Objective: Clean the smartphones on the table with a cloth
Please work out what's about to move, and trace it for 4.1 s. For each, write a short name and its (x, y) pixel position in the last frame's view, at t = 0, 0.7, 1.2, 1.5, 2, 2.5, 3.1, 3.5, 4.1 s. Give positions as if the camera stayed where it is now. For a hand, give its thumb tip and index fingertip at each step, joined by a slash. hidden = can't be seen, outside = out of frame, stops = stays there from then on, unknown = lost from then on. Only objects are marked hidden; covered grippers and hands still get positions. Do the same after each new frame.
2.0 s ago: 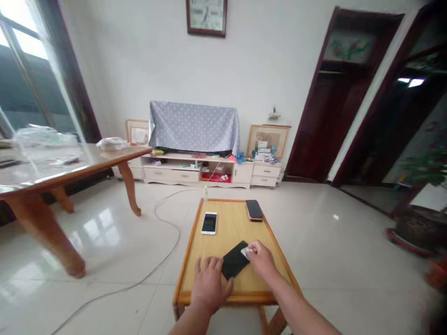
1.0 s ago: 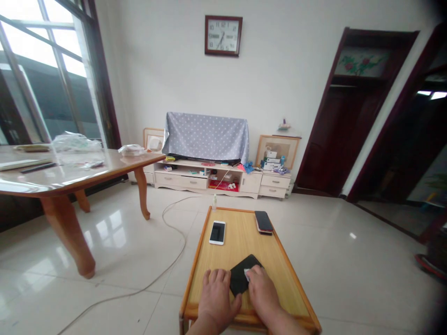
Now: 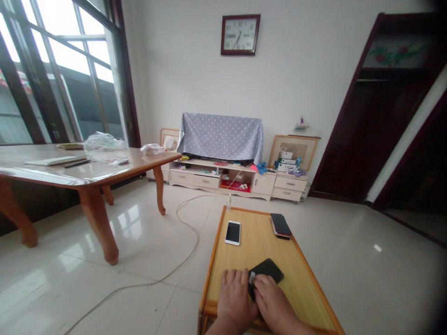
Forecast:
small light gray cloth: (252, 278) (266, 261) (268, 261) (265, 262) (253, 284) (253, 287) (260, 287) (262, 283) (277, 273)
right hand: (260, 288)/(252, 286) (269, 270)/(262, 265) (271, 265)/(266, 261) (268, 268)/(263, 265) (261, 298)/(251, 295) (261, 297)/(254, 300) (268, 299)/(258, 298) (271, 293)/(262, 290) (279, 283)/(273, 280)

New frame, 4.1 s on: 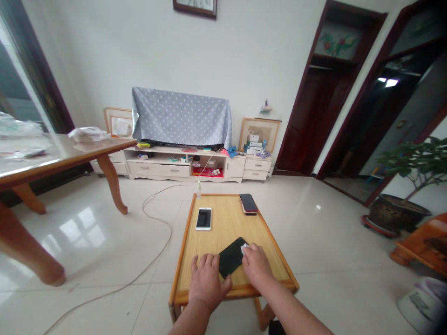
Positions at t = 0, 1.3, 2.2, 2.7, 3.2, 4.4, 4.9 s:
black smartphone: (232, 257) (233, 256) (230, 256) hidden hidden outside outside
small light gray cloth: (244, 249) hidden (243, 247) (251, 250) (276, 261) outside outside

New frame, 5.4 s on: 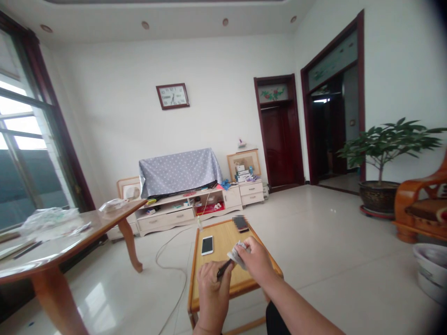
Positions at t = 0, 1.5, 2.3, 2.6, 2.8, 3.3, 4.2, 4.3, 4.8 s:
black smartphone: (226, 266) (231, 261) (238, 272) (243, 286) (234, 271) (228, 268) (229, 263) (231, 261) (228, 265)
small light gray cloth: (238, 254) (252, 243) (243, 245) (237, 253) (247, 239) (233, 264) (240, 257) (244, 254) (236, 263)
left hand: (230, 269)/(231, 270) (225, 261)/(223, 259) (230, 267)/(230, 271) (239, 264)/(243, 263) (234, 264)/(236, 266) (232, 266)/(235, 267) (232, 268)/(234, 262) stops
right hand: (235, 249)/(241, 255) (252, 236)/(254, 245) (245, 242)/(239, 242) (242, 247)/(239, 251) (250, 236)/(247, 235) (232, 255)/(232, 258) (235, 249)/(238, 253) (237, 247)/(240, 252) (234, 251)/(237, 255)

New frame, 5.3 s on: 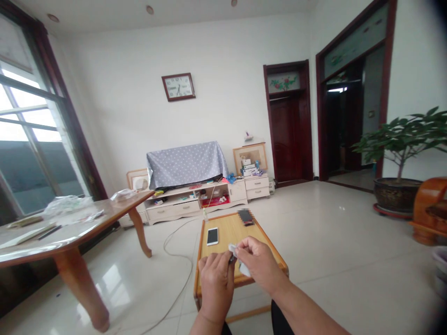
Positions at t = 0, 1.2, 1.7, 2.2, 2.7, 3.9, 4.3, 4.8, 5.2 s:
black smartphone: (231, 260) (224, 268) (229, 266) (228, 268) (225, 266) (220, 248) (220, 252) (211, 246) (208, 245)
small light gray cloth: (240, 260) (237, 266) (243, 262) (245, 269) (244, 272) (242, 269) (236, 254) (232, 261) (218, 278)
left hand: (232, 261)/(235, 260) (218, 259)/(222, 253) (224, 255)/(225, 249) (223, 251)/(226, 247) (221, 245)/(225, 243) (217, 227)/(217, 225) (215, 228)/(217, 226) (203, 227)/(203, 230) (193, 231)/(195, 232)
right hand: (236, 248)/(239, 253) (233, 255)/(235, 260) (237, 252)/(239, 256) (239, 256)/(241, 260) (238, 259)/(240, 263) (234, 256)/(238, 261) (230, 243)/(236, 249) (228, 246)/(232, 253) (222, 260)/(225, 268)

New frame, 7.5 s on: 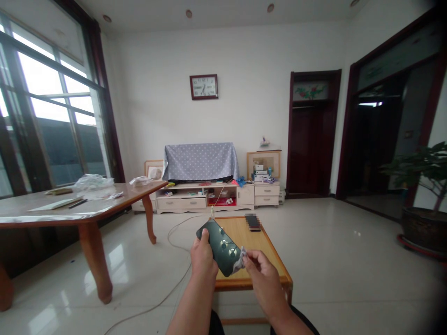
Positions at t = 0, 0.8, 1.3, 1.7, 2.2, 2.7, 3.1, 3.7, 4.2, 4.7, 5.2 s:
black smartphone: (220, 247) (223, 254) (229, 264) (230, 265) (244, 246) (251, 253) (251, 256) (251, 254) (251, 256) (245, 254) (255, 276)
small light gray cloth: (240, 260) (240, 269) (236, 259) (240, 269) (257, 251) (259, 252) (258, 260) (263, 255) (259, 258) (258, 264) (265, 278)
left hand: (209, 228)/(209, 230) (215, 231)/(218, 233) (225, 233)/(226, 238) (229, 236)/(231, 238) (246, 249)/(247, 249) (251, 256)/(253, 252) (251, 257)/(255, 252) (251, 258)/(254, 255) (252, 259)/(254, 256) (247, 251)/(244, 247) (250, 254)/(246, 254)
right hand: (245, 257)/(243, 257) (242, 257)/(242, 264) (238, 248)/(242, 253) (243, 257)/(246, 264) (257, 236)/(255, 242) (259, 243)/(260, 252) (259, 245)/(260, 250) (260, 249)/(260, 251) (260, 247)/(260, 252) (258, 251)/(254, 251) (258, 262)/(259, 265)

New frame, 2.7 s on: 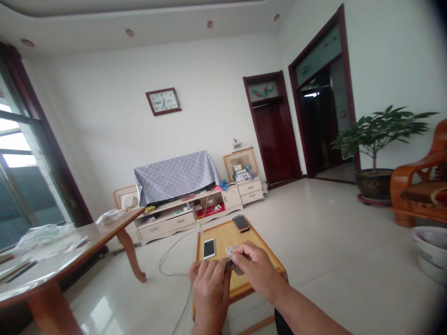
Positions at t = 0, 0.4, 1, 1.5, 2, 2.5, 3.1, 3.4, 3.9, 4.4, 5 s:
black smartphone: (229, 265) (229, 268) (231, 265) (230, 268) (223, 269) (235, 289) (233, 262) (234, 258) (233, 259) (235, 258) (236, 262)
small light gray cloth: (235, 262) (236, 271) (240, 262) (236, 268) (236, 274) (246, 287) (246, 262) (235, 276) (245, 269) (242, 276) (251, 262)
left hand: (229, 268)/(231, 263) (229, 269)/(233, 263) (231, 270)/(233, 265) (231, 270)/(233, 266) (223, 265)/(222, 260) (227, 267)/(224, 268) (230, 274)/(231, 265) (230, 276)/(233, 266) (230, 275)/(233, 264) (231, 277)/(234, 266) (233, 279)/(236, 268)
right hand: (233, 253)/(236, 262) (233, 254)/(237, 259) (236, 258)/(237, 260) (235, 257)/(237, 261) (234, 261)/(232, 262) (236, 272)/(239, 274) (246, 247)/(248, 252) (237, 263)/(238, 269) (237, 263)/(238, 266) (238, 262)/(238, 264) (244, 251)/(246, 256)

